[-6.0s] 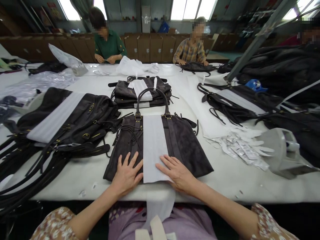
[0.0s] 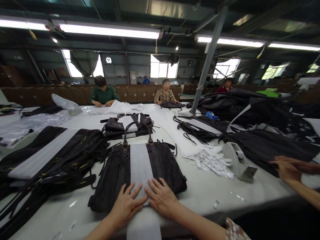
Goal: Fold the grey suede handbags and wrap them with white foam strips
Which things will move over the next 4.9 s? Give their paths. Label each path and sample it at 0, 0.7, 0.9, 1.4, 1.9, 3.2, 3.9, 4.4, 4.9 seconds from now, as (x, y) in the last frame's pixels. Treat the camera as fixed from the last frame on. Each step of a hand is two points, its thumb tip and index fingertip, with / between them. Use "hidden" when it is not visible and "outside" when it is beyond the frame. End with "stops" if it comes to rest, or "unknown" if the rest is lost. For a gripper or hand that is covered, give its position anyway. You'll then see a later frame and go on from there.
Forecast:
white foam strip: (142, 180) (142, 185) (142, 186) (140, 183) (141, 171) (140, 167) stops
left hand: (142, 203)/(148, 193) (141, 201)/(147, 193) (141, 201)/(146, 193) (141, 198)/(146, 190) (139, 198)/(146, 188) (135, 182)/(128, 168) (135, 181)/(129, 167) (134, 179)/(131, 168) (134, 185)/(137, 182)
right hand: (151, 199)/(145, 186) (150, 207)/(145, 206) (149, 206)/(145, 206) (148, 206)/(144, 208) (148, 188)/(145, 192) (147, 177)/(149, 186) (140, 182)/(134, 173) (137, 183)/(135, 173) (139, 182)/(137, 172)

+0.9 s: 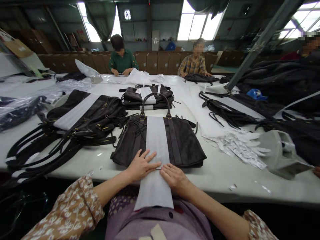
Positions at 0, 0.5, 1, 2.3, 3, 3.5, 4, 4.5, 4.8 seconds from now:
white foam strip: (157, 157) (156, 154) (158, 143) (157, 140) stops
left hand: (155, 168)/(161, 163) (155, 166)/(161, 160) (154, 165)/(161, 159) (151, 151)/(145, 139) (151, 151)/(146, 138) (150, 149)/(148, 139) (150, 154)/(152, 152) (167, 180)/(165, 152) (168, 176)/(166, 151)
right hand: (163, 174)/(159, 173) (162, 174)/(158, 174) (164, 159)/(160, 162) (163, 150)/(164, 158) (155, 152)/(150, 144) (153, 153)/(151, 144) (154, 152)/(153, 143) (156, 153)/(153, 144) (168, 136)/(163, 130)

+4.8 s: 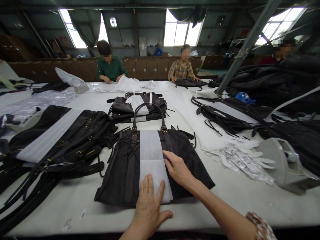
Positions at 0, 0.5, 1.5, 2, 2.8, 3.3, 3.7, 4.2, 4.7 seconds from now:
white foam strip: (153, 165) (152, 165) (153, 166) (154, 164) (154, 170) (155, 183) (155, 183) (154, 185) (154, 178)
left hand: (170, 214)/(164, 180) (168, 209)/(164, 180) (167, 209)/(165, 182) (164, 205)/(168, 185) (144, 151)/(147, 150) (159, 183)/(161, 174) (154, 207)/(156, 179) (139, 200)/(158, 188) (141, 201)/(160, 191)
right hand: (165, 160)/(159, 153) (160, 167)/(152, 161) (158, 164)/(159, 164) (158, 161)/(158, 162) (157, 163)/(158, 163) outside (159, 201)/(157, 201) (160, 209)/(156, 205) (152, 168)/(148, 159)

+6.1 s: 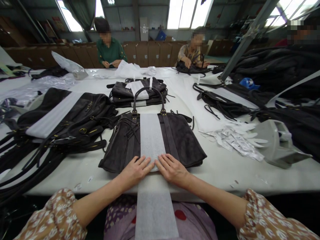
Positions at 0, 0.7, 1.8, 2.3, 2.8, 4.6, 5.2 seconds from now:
white foam strip: (153, 160) (152, 157) (154, 141) (153, 139) (154, 140) hidden hidden
left hand: (145, 169)/(155, 163) (145, 178)/(158, 172) (147, 160)/(144, 151) (145, 156)/(142, 146) (144, 154)/(144, 144) unknown
right hand: (160, 168)/(155, 161) (167, 177)/(156, 168) (165, 157)/(165, 156) (154, 154)/(151, 146) (151, 167)/(149, 151) (315, 150)/(311, 153) (311, 171)/(304, 174)

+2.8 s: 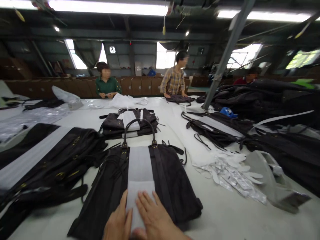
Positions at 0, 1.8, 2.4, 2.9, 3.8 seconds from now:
piece of clear tape: hidden hidden (306, 219) (262, 214) (127, 183)
right hand: (136, 230)/(134, 202) (302, 189)/(301, 193) (311, 218)/(308, 223) (267, 218)/(264, 220) (131, 184)/(130, 183)

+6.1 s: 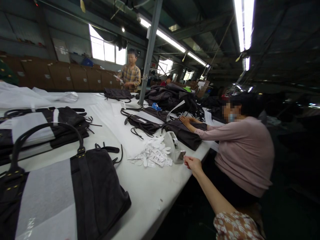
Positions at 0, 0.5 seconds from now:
piece of clear tape: (182, 158) (149, 178)
right hand: (184, 158)/(184, 161) (149, 178)/(150, 179)

